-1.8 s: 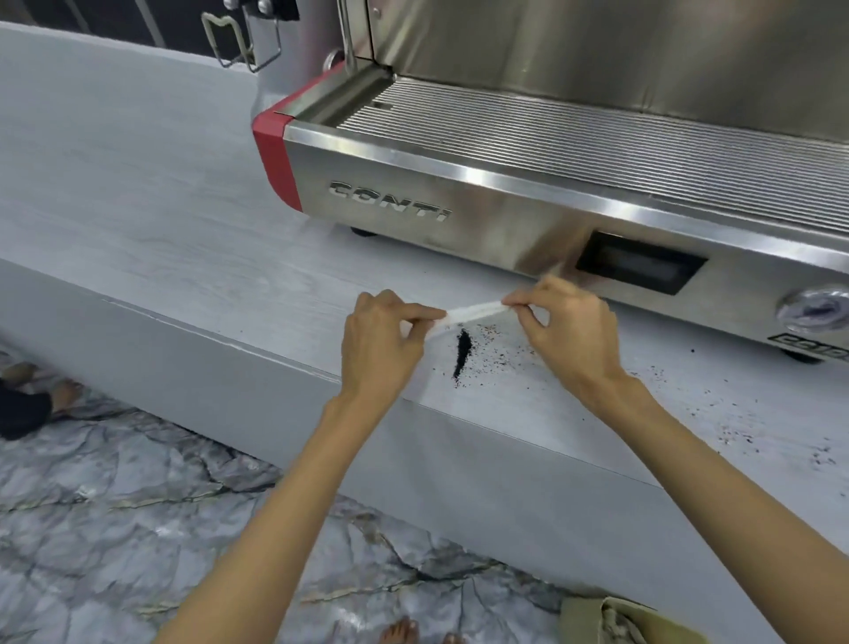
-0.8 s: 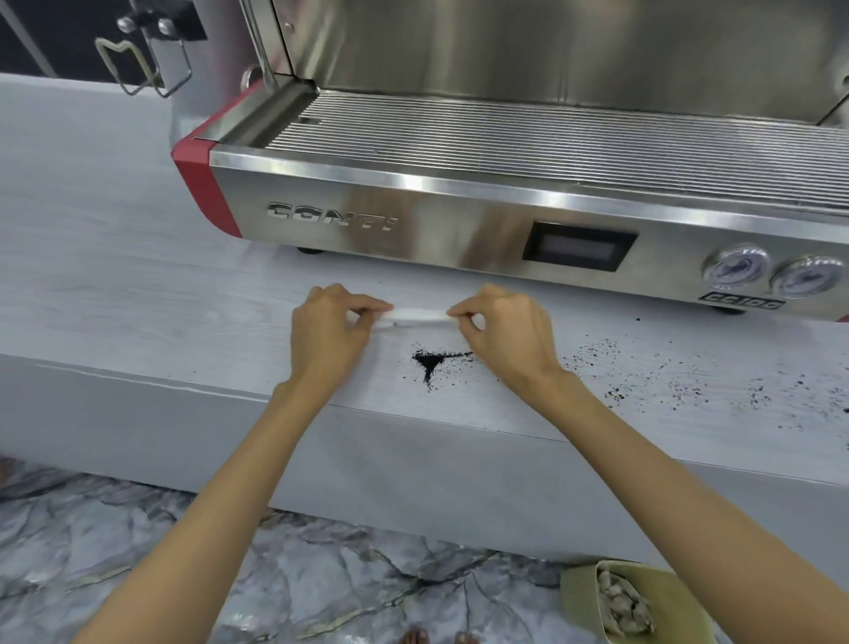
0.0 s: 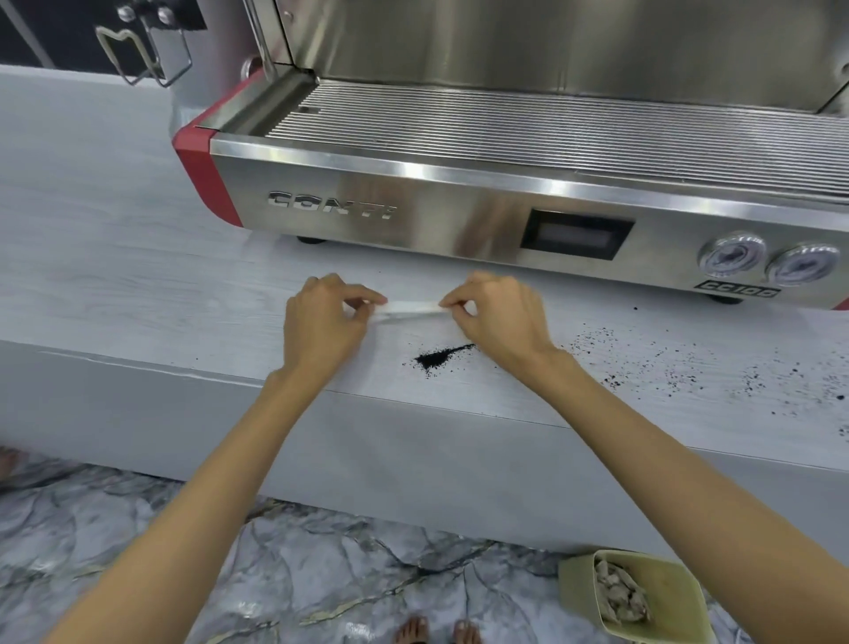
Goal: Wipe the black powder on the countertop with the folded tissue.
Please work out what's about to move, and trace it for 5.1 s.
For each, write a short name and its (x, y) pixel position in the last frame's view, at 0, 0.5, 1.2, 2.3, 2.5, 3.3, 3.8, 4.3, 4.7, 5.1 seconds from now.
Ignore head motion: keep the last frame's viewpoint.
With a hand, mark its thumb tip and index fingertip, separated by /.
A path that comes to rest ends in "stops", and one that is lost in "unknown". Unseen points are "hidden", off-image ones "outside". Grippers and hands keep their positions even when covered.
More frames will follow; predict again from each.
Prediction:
folded white tissue: (410, 309) (385, 270) (388, 323) (550, 324) (535, 298) (537, 334) (550, 363) (619, 340) (648, 309) (642, 318)
black powder: (434, 359) (434, 359) (434, 359) (434, 359) (434, 359) (434, 359) (492, 367) (611, 388) stops
left hand: (368, 299)/(385, 293) (355, 258)/(361, 256) (348, 333)/(370, 326) (507, 338)/(517, 326) (497, 289)/(505, 281) (487, 327)/(507, 325) (526, 386)/(540, 379) (577, 348)/(587, 338) (619, 286)/(605, 287) (606, 293)/(616, 293)
right hand: (456, 298)/(438, 298) (443, 283)/(422, 274) (422, 295)/(409, 297) (590, 297)/(567, 296) (593, 294)/(563, 289) (585, 314)/(560, 315) (565, 325)/(552, 332) (664, 317)/(643, 315) (706, 312)/(684, 302) (701, 322)/(668, 311)

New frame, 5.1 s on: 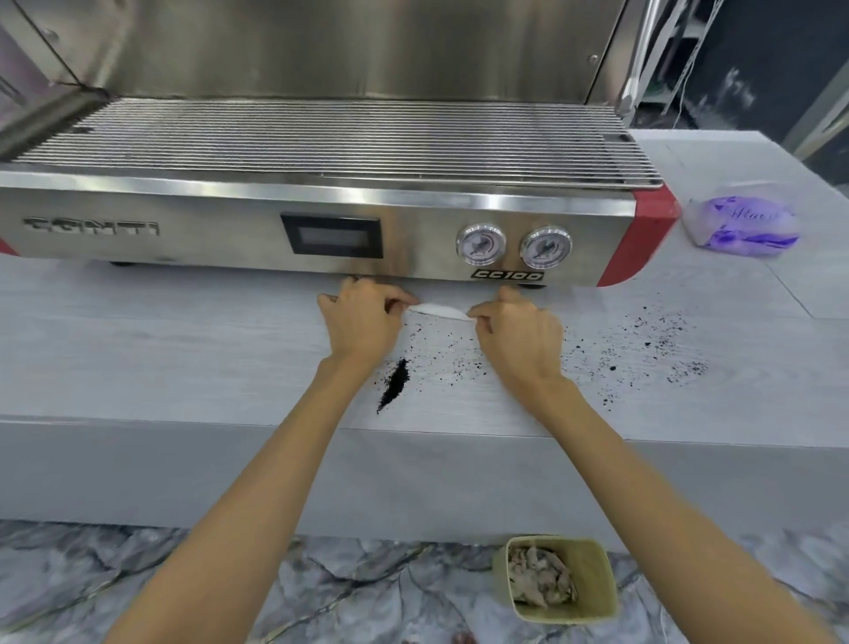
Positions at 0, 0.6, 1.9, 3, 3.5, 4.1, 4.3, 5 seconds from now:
folded white tissue: (442, 311) (405, 323) (452, 372) (564, 324) (582, 349) (588, 354) (622, 347) (631, 365)
black powder: (395, 384) (395, 384) (454, 391) (555, 382) (557, 383) (561, 385) (565, 388) (576, 376)
left hand: (402, 290)/(417, 289) (362, 321)/(376, 319) (436, 407)/(445, 397) (528, 329)/(534, 320) (538, 345)/(548, 345) (542, 350)/(555, 350) (579, 349)/(586, 340) (590, 357)/(595, 353)
right hand: (490, 309)/(470, 302) (444, 304)/(428, 306) (464, 326)/(448, 334) (609, 311)/(588, 312) (632, 331)/(606, 336) (639, 339)/(615, 344) (673, 325)/(656, 328) (688, 353)/(664, 358)

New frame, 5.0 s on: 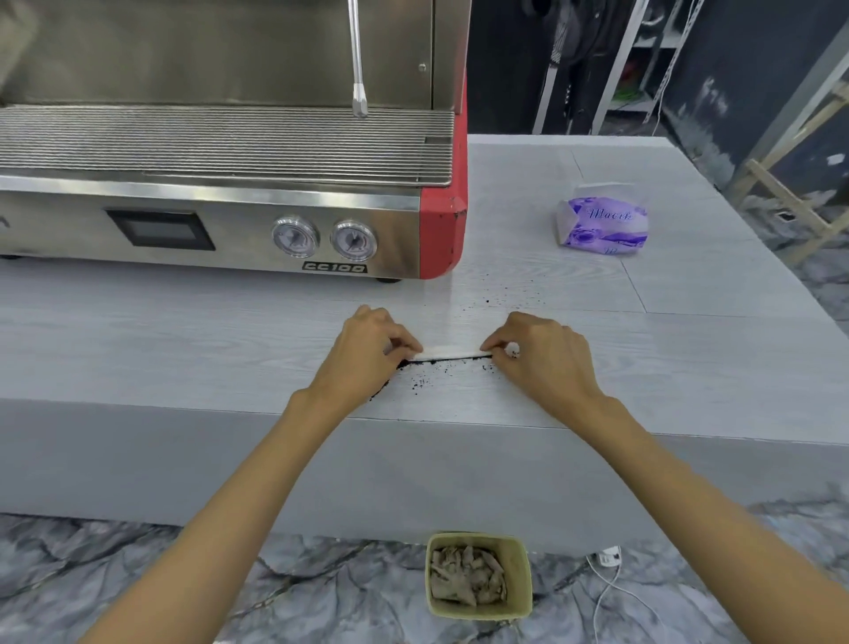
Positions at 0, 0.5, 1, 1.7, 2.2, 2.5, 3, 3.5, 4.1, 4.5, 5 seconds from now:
folded white tissue: (451, 353) (346, 345) (401, 353) (407, 339) (340, 335) (352, 310) (372, 349) (353, 354) (443, 370) (453, 360) (460, 370)
black powder: (405, 364) (389, 371) (398, 374) (398, 374) (398, 374) (398, 374) (398, 374) (398, 374) (454, 376) (486, 372) (480, 373)
left hand: (413, 345)/(421, 342) (301, 355)/(316, 348) (356, 370)/(365, 366) (365, 348)/(373, 335) (301, 337)/(311, 330) (317, 298)/(324, 292) (323, 348)/(348, 346) (314, 371)/(336, 360) (419, 401)/(431, 378) (432, 399)/(442, 375) (453, 412)/(461, 390)
right hand: (500, 342)/(485, 347) (384, 315)/(370, 320) (435, 325)/(420, 315) (444, 335)/(434, 326) (376, 312)/(365, 313) (396, 300)/(382, 305) (404, 330)/(391, 333) (380, 324)/(366, 327) (448, 335)/(437, 344) (454, 325)/(446, 334) (455, 336)/(447, 348)

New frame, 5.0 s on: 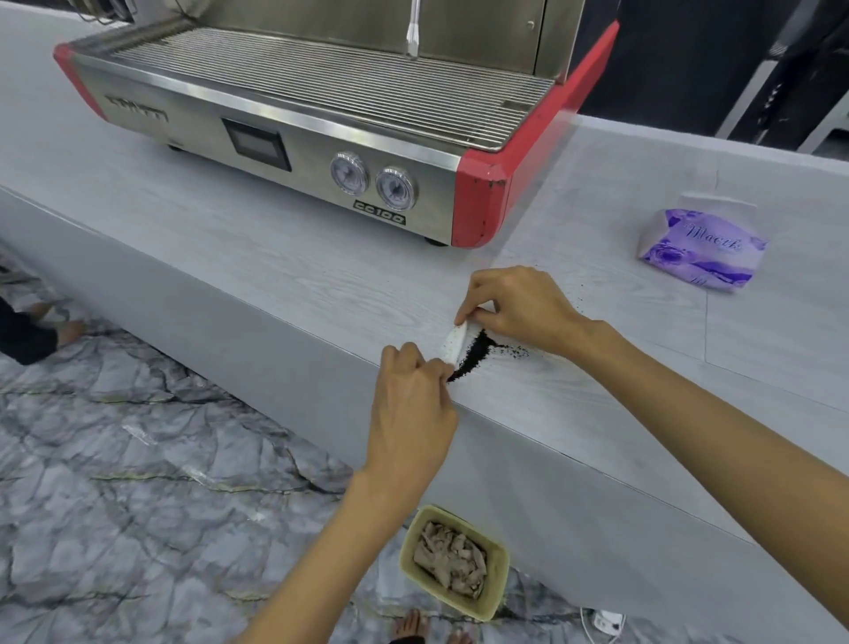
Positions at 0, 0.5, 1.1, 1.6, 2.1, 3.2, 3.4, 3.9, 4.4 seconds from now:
folded white tissue: (456, 343) (526, 295) (507, 280) (537, 313) (598, 266) (566, 342) (606, 354) (523, 356) (484, 320)
left hand: (428, 376)/(446, 361) (490, 291)/(497, 286) (467, 282)/(483, 275) (494, 299)/(512, 299) (553, 235)/(581, 237) (522, 311)/(552, 315) (573, 315)/(591, 321) (501, 318)/(517, 326) (436, 307)/(458, 309)
right hand: (467, 310)/(456, 320) (570, 277)/(556, 278) (549, 266)/(528, 267) (578, 302)/(563, 299) (652, 265)/(625, 259) (626, 346)/(599, 338) (667, 371)/(637, 358) (567, 377)/(549, 364) (528, 314)/(509, 316)

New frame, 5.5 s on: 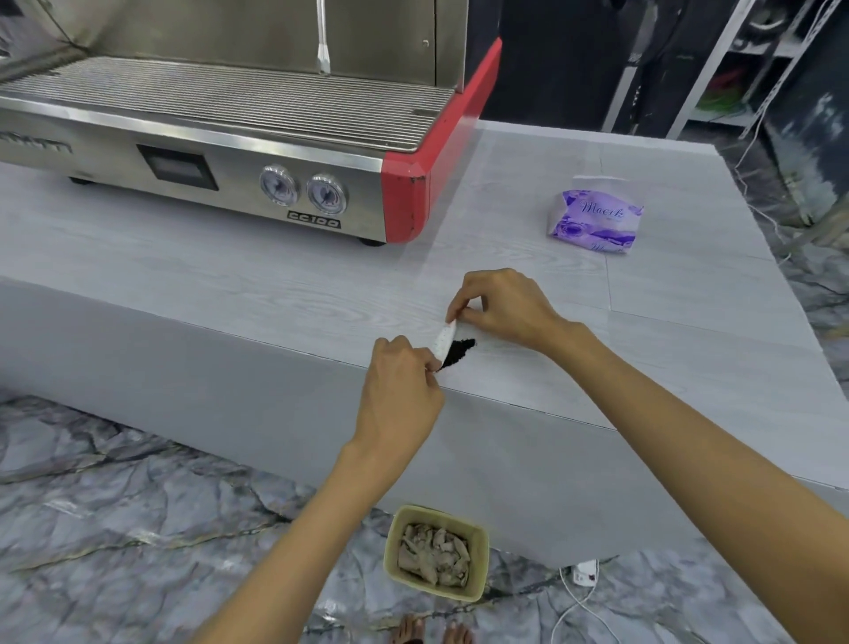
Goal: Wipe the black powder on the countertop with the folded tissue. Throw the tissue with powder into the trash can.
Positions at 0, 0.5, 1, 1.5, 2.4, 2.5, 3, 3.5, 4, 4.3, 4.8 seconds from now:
folded white tissue: (444, 341) (485, 301) (493, 328) (492, 322) (488, 348) (485, 358) (478, 348) (470, 389) (484, 365) (491, 374) (480, 365)
black powder: (458, 352) (483, 356) (483, 356) (483, 356) (483, 362) (481, 369) (477, 378) (466, 417) hidden hidden hidden
left hand: (418, 361)/(433, 349) (439, 305)/(459, 299) (446, 313)/(472, 313) (456, 305)/(467, 302) (450, 327)/(470, 332) (449, 335)/(468, 339) (437, 333)/(459, 336) (428, 367)/(449, 369) (441, 352)/(461, 351) (443, 356)/(470, 356) (439, 351)/(459, 352)
right hand: (459, 309)/(448, 318) (516, 282)/(501, 284) (535, 322)/(518, 322) (523, 328)/(521, 328) (524, 344)/(511, 341) (521, 353)/(508, 349) (513, 340)/(501, 339) (505, 382)/(494, 382) (520, 354)/(509, 353) (527, 366)/(514, 363) (518, 356)/(511, 349)

